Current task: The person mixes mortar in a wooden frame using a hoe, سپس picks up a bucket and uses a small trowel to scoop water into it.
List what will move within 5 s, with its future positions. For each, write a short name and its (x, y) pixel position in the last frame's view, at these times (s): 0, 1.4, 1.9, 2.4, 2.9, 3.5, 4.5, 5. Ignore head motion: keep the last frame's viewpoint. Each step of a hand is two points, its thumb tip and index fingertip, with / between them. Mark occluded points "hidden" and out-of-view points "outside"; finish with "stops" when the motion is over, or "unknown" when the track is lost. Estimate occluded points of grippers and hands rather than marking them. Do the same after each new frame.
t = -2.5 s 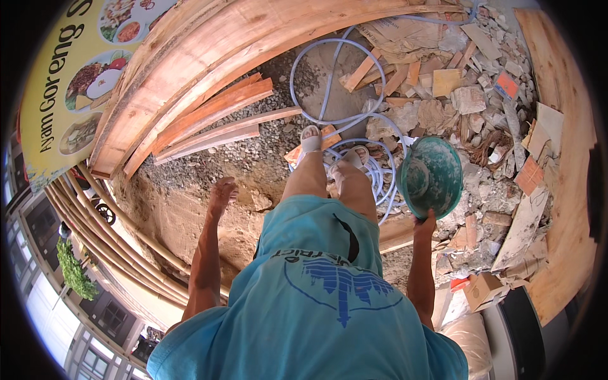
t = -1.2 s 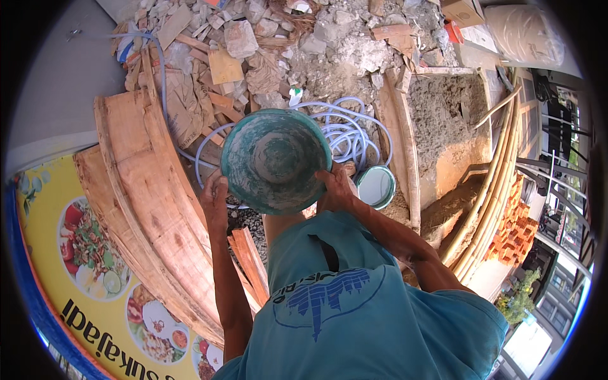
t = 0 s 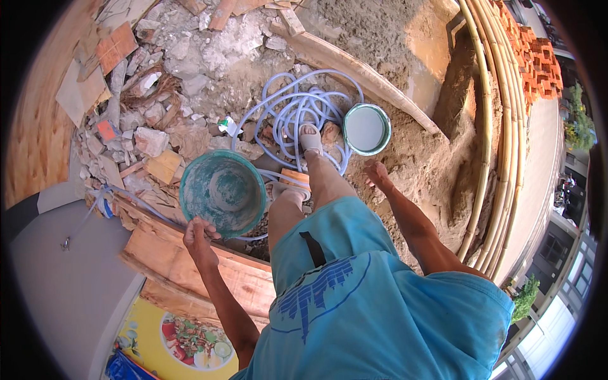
empty green bucket with cement stains: (223, 194) (227, 205) (222, 219) (221, 218) (207, 193) (205, 146) (220, 77) (219, 30)
green water bucket with wire handle: (367, 129) (367, 129) (367, 129) (365, 128) (368, 133) (373, 145) (408, 131) (396, 114)
left hand: (195, 218)/(206, 223) (198, 258)/(204, 260) (191, 265)/(198, 271) (186, 261)/(194, 267) (175, 240)/(181, 247) (153, 181)/(162, 194) (171, 80)/(178, 92) (168, 26)/(175, 30)
right hand: (364, 170)/(364, 164) (357, 115)/(356, 114) (354, 115)/(355, 112) (369, 130)/(371, 133) (377, 146)/(381, 148) (384, 162)/(384, 163) (428, 142)/(425, 144) (419, 123)/(417, 128)

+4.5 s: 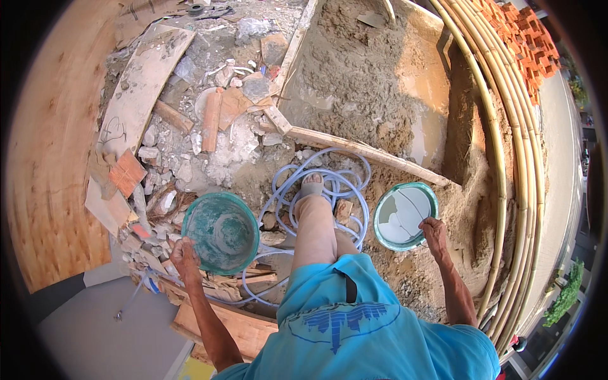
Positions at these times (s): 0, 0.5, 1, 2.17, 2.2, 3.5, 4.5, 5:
empty green bucket with cement stains: (220, 234) (199, 196) (164, 113) (176, 104) stops
green water bucket with wire handle: (406, 217) (390, 205) (385, 207) (371, 172) (371, 172) (373, 157) (315, 129) (315, 139)
left hand: (184, 238)/(193, 244) (162, 200)/(169, 200) (127, 111)/(132, 106) (153, 137)/(154, 140) (154, 137)/(155, 140) (150, 143)/(162, 150) (274, 160)/(279, 158) (280, 177)/(279, 168)
right hand: (426, 226)/(422, 229) (413, 213)/(412, 218) (408, 214)/(405, 218) (396, 185)/(391, 187) (397, 185)/(392, 187) (395, 168)/(390, 171) (314, 137)/(313, 138) (311, 147)/(311, 146)

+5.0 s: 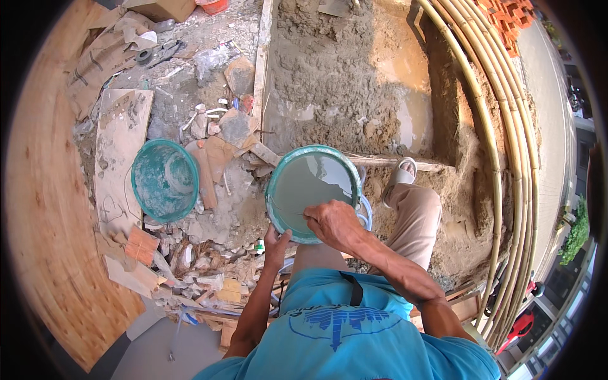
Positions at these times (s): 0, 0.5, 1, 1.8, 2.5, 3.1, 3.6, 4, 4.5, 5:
green water bucket with wire handle: (313, 194) (334, 154) (327, 77) (333, 160) (343, 182) (343, 179) (340, 162) (335, 142) (324, 123) (313, 124)
left hand: (289, 231)/(285, 218) (313, 193)/(308, 182) (302, 115)/(294, 105) (314, 196)/(308, 184) (263, 242)/(260, 237) (274, 260)/(271, 255) (294, 261)/(292, 254) (290, 286)/(288, 282) (301, 296)/(300, 294) (311, 313)/(309, 311)
right hand: (314, 221)/(314, 218) (331, 154)/(332, 155) (325, 77)/(327, 78) (339, 171)/(338, 171) (358, 197)/(353, 197) (362, 187)/(355, 187) (363, 167)/(357, 168) (360, 138)/(360, 143) (348, 117)/(348, 118) (330, 116)/(330, 119)

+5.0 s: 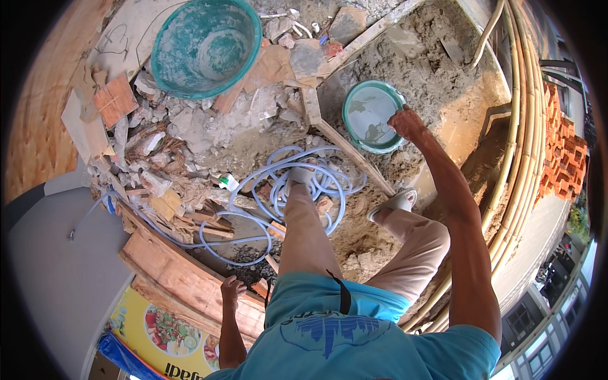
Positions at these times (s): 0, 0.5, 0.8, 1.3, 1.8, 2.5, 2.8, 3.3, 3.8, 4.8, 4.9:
green water bucket with wire handle: (375, 117) (365, 115) (362, 114) (369, 109) (364, 94) (366, 90) (367, 94) (367, 87) (360, 91) stops
left hand: (238, 281)/(236, 277) (242, 292)/(241, 288) (245, 289)/(244, 286) (242, 295)/(241, 291) (242, 301)/(241, 297) (241, 296)/(238, 292) (233, 300)/(230, 297) (237, 300)/(235, 297) (235, 298)/(232, 295) (239, 285)/(236, 282) (240, 286)/(237, 282)
right hand: (396, 124)/(393, 126) (384, 122)/(383, 125) (381, 121)/(381, 123) (385, 109)/(385, 111) (379, 91)/(376, 94) (377, 88)/(374, 90) (379, 87)/(378, 88) (373, 81)/(373, 81) (370, 84)/(366, 86) (370, 89)/(366, 88) (369, 89)/(364, 89)

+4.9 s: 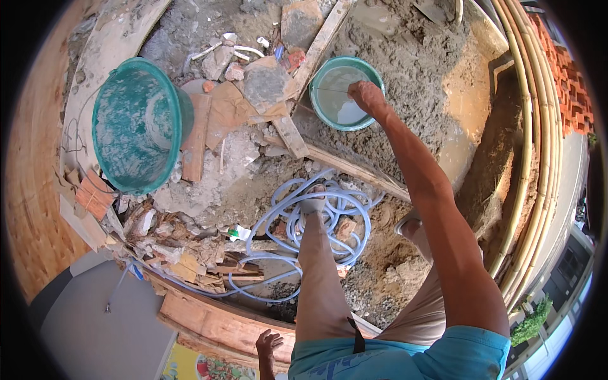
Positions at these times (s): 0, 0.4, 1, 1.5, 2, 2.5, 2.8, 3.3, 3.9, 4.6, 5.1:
left hand: (273, 335)/(271, 331) (274, 340)/(271, 335) (278, 342)/(276, 337) (277, 337)/(276, 332) (269, 315)/(267, 309) (252, 289)/(254, 281) (249, 288)/(250, 282) (259, 316)/(257, 311) (310, 341)/(306, 336) (333, 343)/(332, 339) (321, 347)/(318, 342)
right hand: (355, 92)/(350, 93) (357, 88)/(346, 88) (356, 87)/(346, 92) (353, 79)/(345, 85) (380, 145)/(374, 126) (480, 224)/(477, 217) (456, 251)/(453, 241) (413, 225)/(405, 214) (448, 251)/(444, 245) stops

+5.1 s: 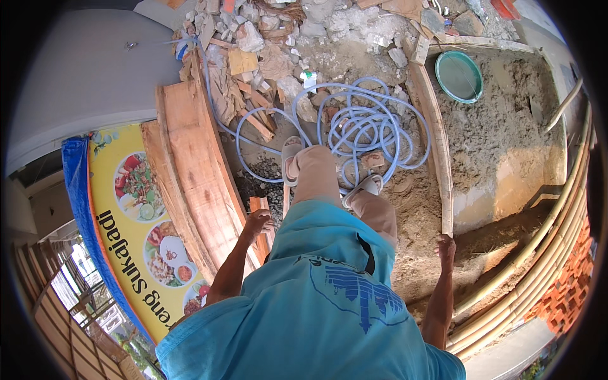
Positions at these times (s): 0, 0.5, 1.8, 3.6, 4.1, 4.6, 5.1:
empty green bucket with cement stains: outside outside outside (404, 184) (410, 183) (414, 201) (407, 190)
left hand: (270, 217)/(269, 213) (235, 195)/(237, 193) (214, 234)/(220, 236) (262, 160)/(264, 151) (265, 160)/(266, 151) (267, 158)/(269, 150) (270, 159)/(270, 150)
right hand: (440, 243)/(439, 236) (391, 105)/(399, 102) outside (406, 212)/(406, 212) (399, 204)/(398, 207) (389, 210)/(391, 210) (390, 209)/(385, 207)

